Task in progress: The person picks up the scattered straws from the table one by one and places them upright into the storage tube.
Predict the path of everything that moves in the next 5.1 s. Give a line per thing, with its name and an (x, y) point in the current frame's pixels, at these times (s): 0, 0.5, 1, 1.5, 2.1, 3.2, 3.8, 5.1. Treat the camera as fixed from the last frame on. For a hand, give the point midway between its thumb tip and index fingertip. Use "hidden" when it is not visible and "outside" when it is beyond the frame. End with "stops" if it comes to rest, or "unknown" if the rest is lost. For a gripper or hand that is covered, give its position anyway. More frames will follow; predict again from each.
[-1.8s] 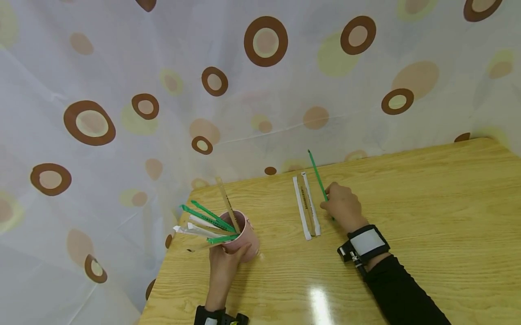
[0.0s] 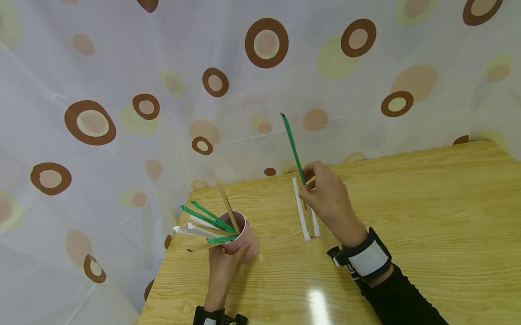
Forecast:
green wrapped straw: (298, 163) (280, 170) (266, 180) (249, 195) (234, 206) (221, 222) (221, 244) (221, 244)
white wrapped straw with black print: (313, 214) (313, 214) (313, 214) (313, 214) (313, 214) (313, 214) (313, 214) (312, 202)
right hand: (308, 180) (294, 190) (283, 200) (269, 211) (249, 215) (237, 218) (266, 202) (317, 202)

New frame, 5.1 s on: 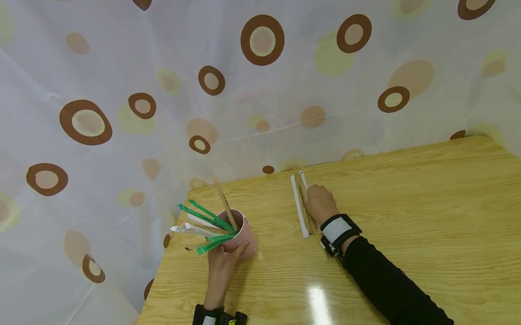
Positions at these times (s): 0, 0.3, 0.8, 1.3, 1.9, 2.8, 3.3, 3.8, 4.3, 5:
white wrapped straw with black print: (309, 200) (310, 198) (311, 196) (312, 187) (312, 178) (304, 167) (297, 167) (289, 169) (276, 174) (259, 185)
right hand: (315, 199) (316, 200) (314, 201) (314, 192) (315, 182) (309, 174) (303, 175) (295, 177) (286, 182) (268, 194)

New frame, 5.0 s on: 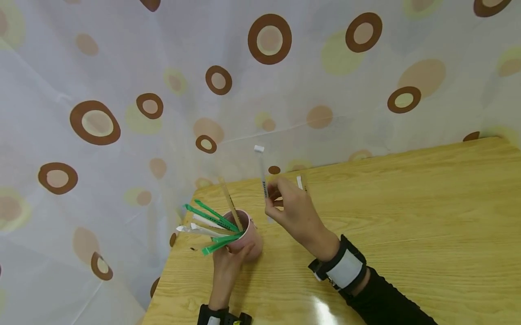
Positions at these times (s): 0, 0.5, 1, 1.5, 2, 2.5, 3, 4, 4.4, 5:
white wrapped straw with black print: (265, 186) (247, 208) (236, 217) (240, 215) (236, 218) (228, 235) stops
brown paper-wrapped straw: (305, 185) (305, 185) (305, 185) (305, 185) (305, 185) (305, 185) (305, 185) (311, 200) stops
right hand: (274, 195) (257, 213) (248, 225) (248, 216) (248, 222) (256, 212) (301, 194) (323, 212) stops

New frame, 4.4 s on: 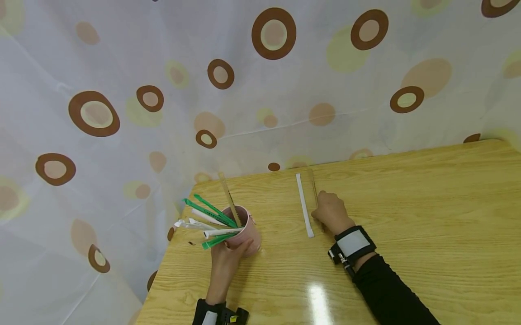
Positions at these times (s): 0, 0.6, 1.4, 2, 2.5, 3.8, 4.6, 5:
brown paper-wrapped straw: (316, 199) (317, 197) (315, 190) (313, 181) (311, 172) (302, 157) (285, 161) (269, 170)
right hand: (322, 209) (321, 208) (320, 203) (319, 193) (318, 187) (314, 178) (300, 181) (282, 190)

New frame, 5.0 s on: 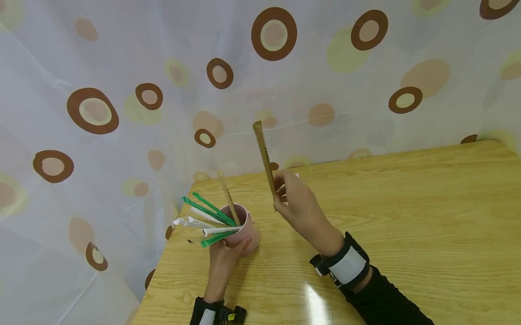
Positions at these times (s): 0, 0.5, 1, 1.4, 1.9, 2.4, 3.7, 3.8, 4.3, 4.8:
brown paper-wrapped straw: (268, 169) (247, 189) (234, 205) (228, 201) (223, 223) stops
plain white wrapped straw: (297, 176) (297, 176) (297, 176) (297, 176) (297, 176) (297, 176) (307, 203) (307, 202) (306, 197) (305, 186)
right hand: (280, 189) (258, 204) (245, 214) (244, 213) (252, 205) (298, 192) (314, 213) (314, 213) (314, 212) (313, 202)

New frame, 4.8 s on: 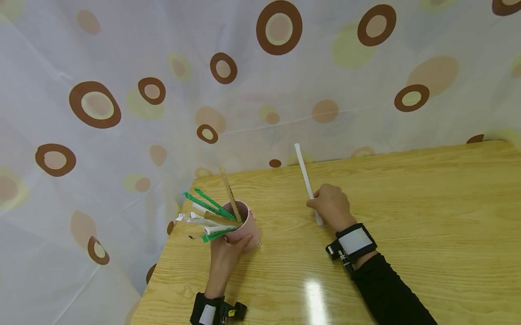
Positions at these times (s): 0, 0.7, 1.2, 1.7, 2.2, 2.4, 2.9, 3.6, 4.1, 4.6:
plain white wrapped straw: (308, 184) (306, 172) (305, 164) (304, 156) (301, 150) (299, 150) (283, 150) (253, 185) (240, 199) hidden
right hand: (315, 200) (314, 190) (314, 184) (316, 180) (315, 179) (313, 179) (299, 183) (263, 203) (251, 211) unknown

